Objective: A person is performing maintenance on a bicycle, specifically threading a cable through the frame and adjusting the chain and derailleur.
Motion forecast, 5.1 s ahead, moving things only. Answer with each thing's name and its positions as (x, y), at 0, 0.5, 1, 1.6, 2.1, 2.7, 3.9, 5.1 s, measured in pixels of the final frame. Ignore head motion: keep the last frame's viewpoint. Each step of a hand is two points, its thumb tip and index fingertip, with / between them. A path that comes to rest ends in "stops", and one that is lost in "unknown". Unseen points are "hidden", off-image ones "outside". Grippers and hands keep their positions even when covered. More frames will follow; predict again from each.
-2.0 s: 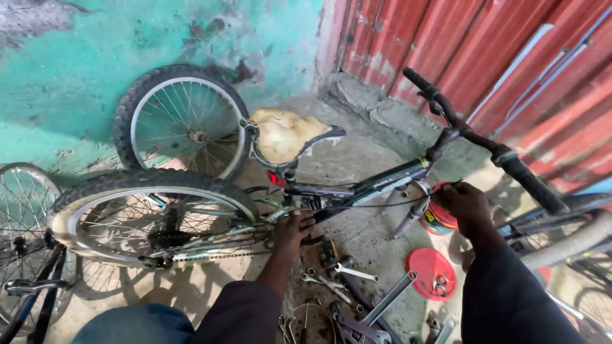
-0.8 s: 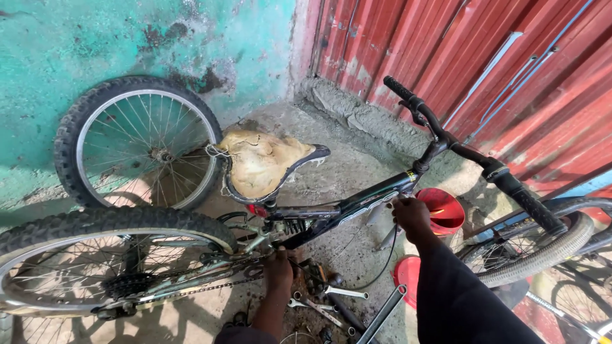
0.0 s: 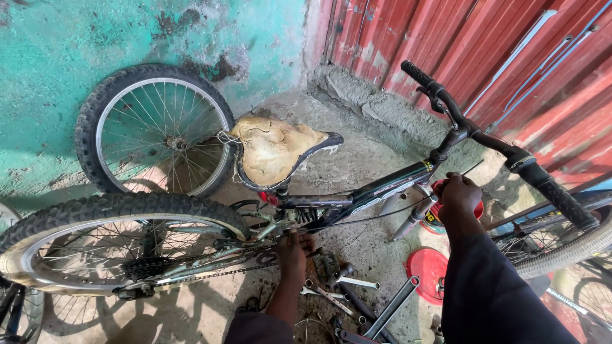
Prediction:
black cable housing: (387, 214) (370, 208) (369, 214) (404, 266) (381, 176) (312, 156) (351, 141) (583, 170)
left hand: (293, 228)/(308, 238) (282, 232)/(295, 227) (286, 229)/(303, 229) (325, 245)/(343, 251) (308, 148)/(327, 162) (126, 120)/(167, 128) (223, 141)/(213, 140) (288, 157)/(270, 134)
right hand: (457, 175)/(450, 173) (423, 180)/(414, 182) (407, 182)/(403, 185) (385, 220)/(382, 218) (442, 163)/(431, 165) (410, 187)/(405, 176) (407, 183)/(403, 187) outside/(598, 169)

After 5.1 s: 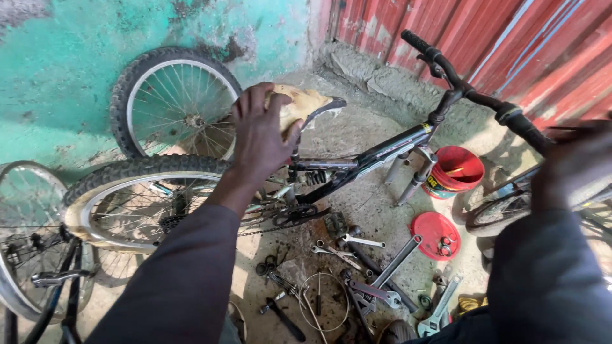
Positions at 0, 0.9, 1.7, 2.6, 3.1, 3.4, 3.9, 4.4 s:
black cable housing: (569, 128) (378, 197) (373, 150) (379, 240) (383, 224) stops
left hand: (301, 122)/(284, 102) (295, 127)/(283, 103) (231, 123)/(231, 117) (232, 188)/(220, 174) (216, 187)/(197, 168) (217, 186)/(199, 166) (218, 185)/(198, 168) (217, 180)/(196, 166)
right hand: (598, 127)/(580, 125) (402, 223)/(398, 231) (380, 187)/(378, 195) (340, 305)/(347, 302) (338, 198)/(329, 194) (358, 178)/(339, 165) (361, 175)/(344, 178) (344, 165)/(321, 164)

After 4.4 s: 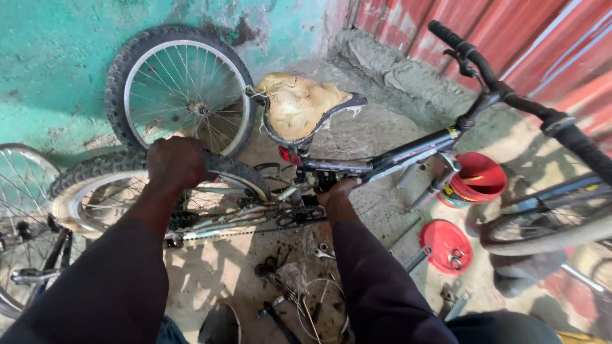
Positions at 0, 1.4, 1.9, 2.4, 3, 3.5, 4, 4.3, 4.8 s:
black bicycle with worn saddle: (337, 166) (341, 176) (345, 178) (339, 175) (338, 173) (340, 176) stops
left hand: (219, 176)/(199, 159) (313, 126)/(281, 82) (321, 133)/(287, 86) (322, 126)/(278, 80) (322, 127)/(275, 82) (322, 127)/(280, 82) stops
right hand: (362, 170)/(336, 165) (344, 211)/(357, 191) (324, 192)/(351, 169) (347, 210)/(348, 174) (366, 197)/(341, 180) (337, 194)/(336, 193) (335, 183)/(331, 181) (333, 180)/(327, 181) (331, 184)/(325, 182)

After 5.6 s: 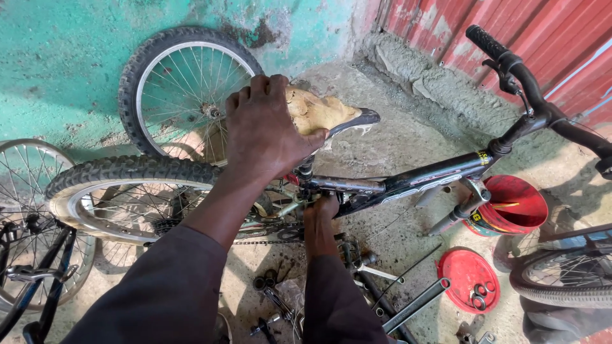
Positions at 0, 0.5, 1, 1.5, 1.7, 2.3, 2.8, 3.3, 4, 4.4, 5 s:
left hand: (321, 135)/(277, 88) (323, 135)/(279, 85) (325, 135)/(280, 84) (324, 143)/(286, 84) (324, 142)/(285, 87) (321, 137)/(283, 81) (319, 123)/(283, 73) (320, 113)/(284, 68) (319, 93)/(294, 71) stops
right hand: (327, 185)/(323, 188) (378, 206)/(354, 203) (380, 208)/(356, 190) (379, 203)/(353, 190) (376, 199)/(350, 188) (372, 203)/(342, 192) (376, 213)/(341, 204) (383, 198)/(350, 194) (298, 198)/(313, 187) (298, 189)/(309, 192) (299, 196)/(321, 187)

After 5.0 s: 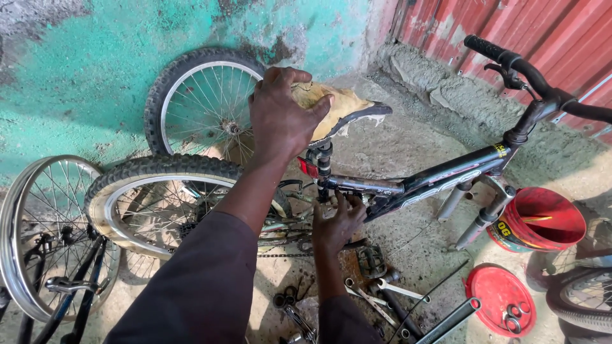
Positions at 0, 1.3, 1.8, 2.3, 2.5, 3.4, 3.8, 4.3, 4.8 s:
right hand: (315, 204)/(336, 195) (317, 205)/(329, 195) (322, 211)/(330, 195) (307, 199)/(323, 195) (309, 198)/(321, 202) (334, 216)/(335, 209) (354, 208)/(353, 208) (364, 200)/(359, 196) (367, 200)/(361, 197)

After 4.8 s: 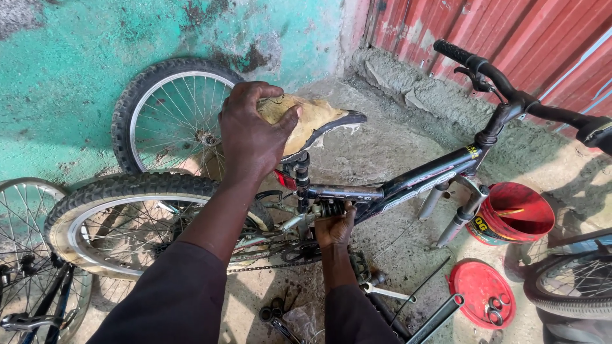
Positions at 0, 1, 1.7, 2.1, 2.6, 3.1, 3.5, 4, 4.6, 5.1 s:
left hand: (295, 109)/(280, 95) (320, 135)/(282, 98) (314, 146)/(282, 105) (310, 142)/(280, 103) (311, 137)/(281, 106) (309, 136)/(281, 104) stops
right hand: (349, 202)/(343, 200) (377, 214)/(362, 213) (377, 210)/(352, 195) (376, 202)/(350, 193) (329, 190)/(345, 212) (351, 188)/(344, 201) (378, 204)/(346, 210) (351, 202)/(338, 202) (364, 204)/(342, 208) (364, 204)/(346, 203)

